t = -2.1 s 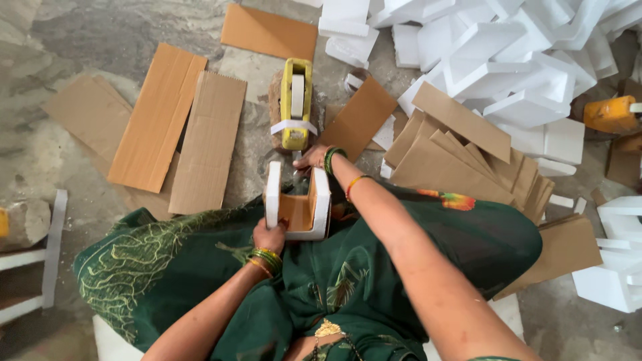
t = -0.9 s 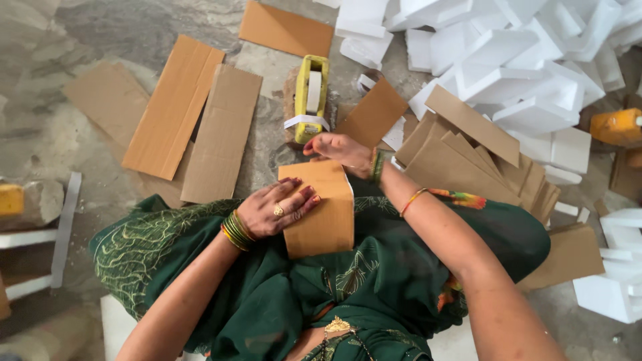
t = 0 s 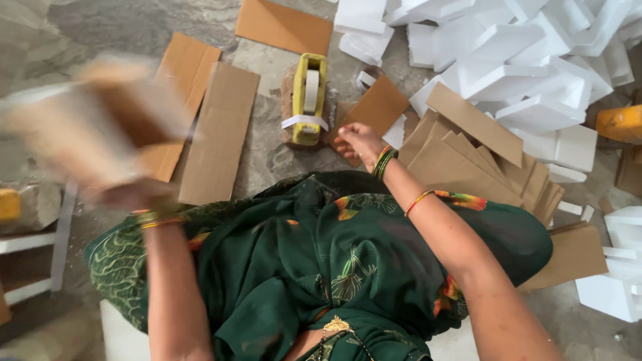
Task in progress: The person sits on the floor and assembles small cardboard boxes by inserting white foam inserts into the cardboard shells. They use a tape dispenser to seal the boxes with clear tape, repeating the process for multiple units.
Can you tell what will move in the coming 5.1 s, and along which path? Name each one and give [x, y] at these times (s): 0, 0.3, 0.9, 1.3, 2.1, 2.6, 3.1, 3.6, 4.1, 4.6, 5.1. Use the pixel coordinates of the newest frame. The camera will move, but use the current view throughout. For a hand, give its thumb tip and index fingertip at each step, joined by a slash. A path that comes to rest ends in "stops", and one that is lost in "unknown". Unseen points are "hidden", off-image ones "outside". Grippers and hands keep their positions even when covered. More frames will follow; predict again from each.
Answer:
short orange cardboard strip: [373, 112] [364, 116] [354, 95] [353, 97] [349, 101] [316, 159] [310, 183] [312, 178] [306, 172] [292, 195] [305, 137]
white U-shaped foam insert: [359, 16] [359, 16] [359, 16] [359, 16] [289, 184] [288, 188] [286, 207] [310, 206] [301, 196] [287, 191] [267, 148]
long brown cardboard strip: [220, 134] [220, 134] [222, 121] [231, 110] [223, 135] stops
left hand: [119, 173]/[101, 165] [149, 137]/[122, 142] [221, 163]/[187, 148] [224, 142]/[197, 127] [270, 173]/[260, 159] [288, 181]/[289, 170] [291, 179]/[279, 179] [295, 185]/[289, 180] [288, 177]/[287, 159] [281, 185]/[282, 174] [266, 173]/[246, 175]
right hand: [342, 131]/[341, 133] [335, 152]/[346, 140] [362, 108]/[376, 89] [363, 52]/[359, 34] [352, 107]/[381, 92] [334, 154]/[330, 151] [322, 183]/[326, 185] [318, 185]/[326, 188] [315, 185]/[322, 180] [306, 184]/[321, 171] [285, 183]/[291, 168]

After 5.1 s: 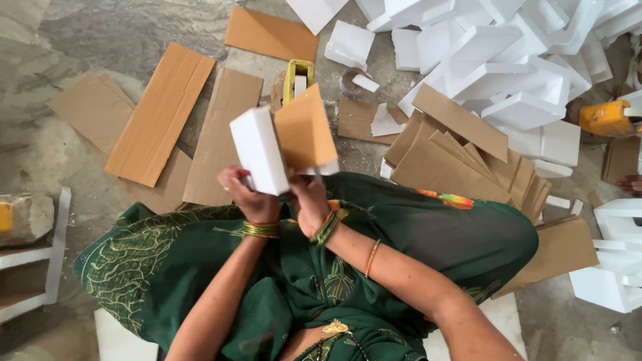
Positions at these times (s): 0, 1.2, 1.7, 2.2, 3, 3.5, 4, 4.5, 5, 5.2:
short orange cardboard strip: [303, 135] [301, 178] [305, 165] [309, 174] [304, 192] [303, 183] [302, 174] [312, 190] [316, 214] [308, 209]
white U-shaped foam insert: [266, 150] [304, 208] [308, 200] [305, 200] [302, 205] [303, 199] [300, 201] [318, 180] [314, 185] [308, 186]
left hand: [265, 170]/[246, 173] [284, 187]/[288, 174] [285, 169]/[279, 169] [285, 178]/[283, 175] [289, 185]/[279, 181] [292, 185]/[293, 170] [279, 168]/[293, 164] [291, 174]/[287, 160] [293, 176]/[294, 160] [289, 177]/[284, 161]
right hand: [285, 179]/[290, 165] [318, 186]/[325, 182] [315, 183]/[326, 189] [314, 179]/[320, 188] [315, 191]/[318, 199] [311, 185]/[324, 172] [312, 173]/[324, 144] [361, 125]/[341, 127] [313, 199]/[306, 180] [309, 198]/[303, 182]

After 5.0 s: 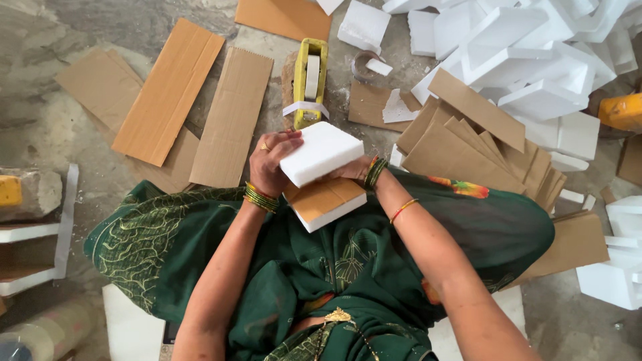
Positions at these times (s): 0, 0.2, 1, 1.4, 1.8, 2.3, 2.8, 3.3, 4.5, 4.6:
short orange cardboard strip: [323, 195] [315, 190] [312, 129] [291, 129] [363, 83] [333, 128] [328, 214] [315, 212] [301, 169] [304, 170]
white U-shaped foam insert: [322, 167] [315, 168] [325, 122] [318, 106] [365, 94] [349, 123] [333, 178] [317, 190] [303, 187] [304, 189]
long brown cardboard strip: [232, 118] [232, 118] [229, 97] [328, 31] [313, 104] [344, 66] [322, 124] [303, 145] [305, 223] [306, 225]
left hand: [303, 154]/[304, 137] [298, 156]/[293, 139] [249, 156]/[197, 116] [299, 161]/[254, 114] [288, 155]/[291, 154] [295, 165]/[314, 149] [307, 183]/[304, 166] [302, 172]/[285, 144] [281, 146]/[282, 147] [282, 147]/[283, 149]
right hand: [321, 181]/[314, 161] [316, 179]/[311, 164] [322, 136]/[316, 131] [313, 120]/[307, 108] [360, 113]/[347, 112] [340, 137]/[339, 126] [344, 166]/[335, 156] [318, 203]/[312, 194] [313, 156]/[311, 144] [320, 144]/[311, 143]

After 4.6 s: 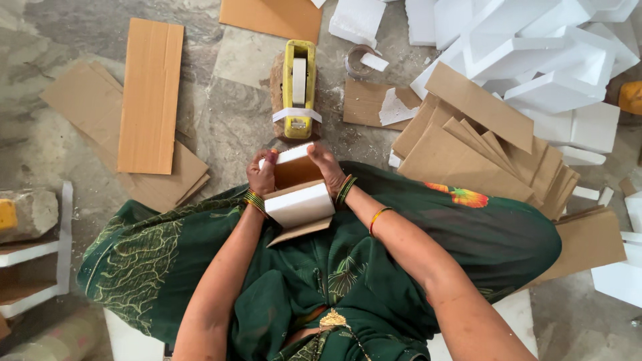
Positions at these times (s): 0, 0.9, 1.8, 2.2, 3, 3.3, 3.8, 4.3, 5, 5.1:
short orange cardboard strip: [296, 175] [300, 180] [298, 179] [297, 181] [305, 183] [303, 187] [296, 178] stops
left hand: [272, 152]/[274, 155] [296, 164]/[288, 152] [294, 163]/[287, 152] [296, 164]/[288, 151] [302, 167]/[297, 153] [302, 170]/[295, 156] [296, 160]/[288, 150] [300, 159]/[293, 147] [294, 159]/[286, 148] [295, 160]/[287, 149]
right hand: [310, 149]/[301, 148] [320, 130]/[311, 131] [298, 113]/[300, 114] [310, 180]/[312, 178] [339, 166]/[339, 153] [305, 156]/[307, 153] [311, 178]/[315, 173] [310, 179]/[327, 167] [301, 139]/[305, 142] [303, 144]/[305, 147]

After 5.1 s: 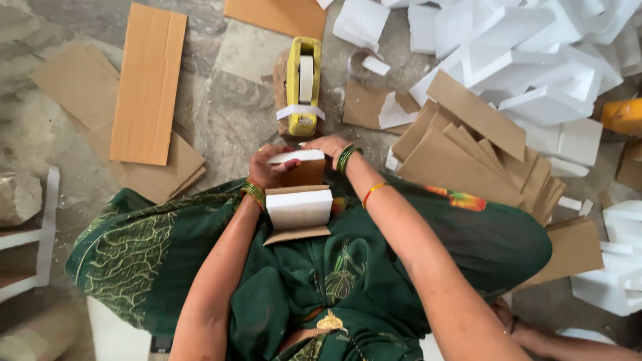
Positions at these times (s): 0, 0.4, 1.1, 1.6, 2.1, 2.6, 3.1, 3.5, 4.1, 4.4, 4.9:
short orange cardboard strip: [301, 178] [313, 192] [318, 186] [308, 189] [309, 191] [319, 182] [320, 183] [322, 183] [332, 152] [334, 140] [331, 178]
white U-shaped foam insert: [299, 198] [310, 207] [318, 203] [320, 206] [320, 207] [321, 202] [321, 203] [321, 203] [322, 174] [328, 146] [331, 185]
long brown cardboard strip: [297, 235] [298, 240] [304, 236] [309, 236] [310, 235] [313, 237] [311, 236] [309, 233] [284, 212] [318, 170] [335, 214]
left hand: [298, 161]/[291, 149] [315, 176]/[309, 161] [308, 169]/[308, 156] [304, 168]/[306, 154] [307, 175]/[310, 163] [302, 183]/[301, 162] [304, 186]/[296, 160] [313, 176]/[306, 156] [269, 135]/[298, 135] [333, 168]/[283, 118] [299, 172]/[305, 138]
right hand: [305, 145]/[306, 148] [322, 159]/[320, 163] [316, 114]/[317, 121] [315, 182]/[315, 178] [309, 188]/[312, 183] [308, 135]/[314, 139] [303, 157]/[316, 154] [307, 145]/[316, 151] [342, 143]/[357, 125] [351, 141]/[370, 129] [327, 162]/[328, 116]

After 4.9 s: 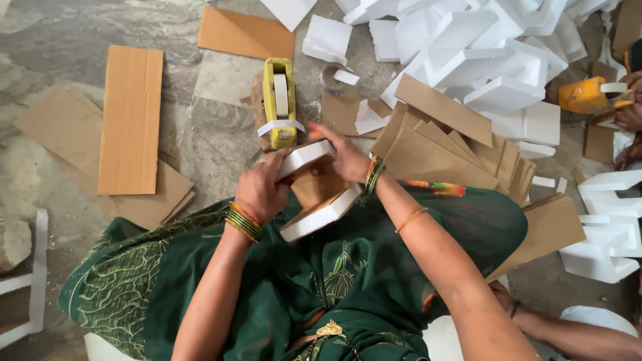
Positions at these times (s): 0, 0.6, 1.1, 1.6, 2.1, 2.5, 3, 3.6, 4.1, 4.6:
short orange cardboard strip: [316, 185] [270, 157] [268, 161] [294, 187] [293, 190] [290, 188] stops
white U-shaped foam insert: [317, 191] [281, 176] [278, 179] [297, 197] [295, 192] stops
long brown cardboard strip: [323, 219] [301, 194] [297, 197] [310, 223] [302, 222] [296, 222] stops
left hand: [285, 181]/[287, 148] [254, 155]/[237, 133] [253, 156]/[236, 135] [275, 179]/[277, 149] [266, 162]/[261, 134] [268, 163]/[271, 167] [281, 168]/[276, 157] [286, 169]/[280, 159] stops
right hand: [312, 170]/[309, 126] [308, 191]/[300, 161] [318, 184]/[300, 160] [314, 181]/[304, 141] [299, 179]/[298, 159] [295, 163]/[293, 149] [299, 157]/[298, 154] [293, 137]/[294, 136] [300, 182]/[299, 182] [320, 182]/[321, 179]

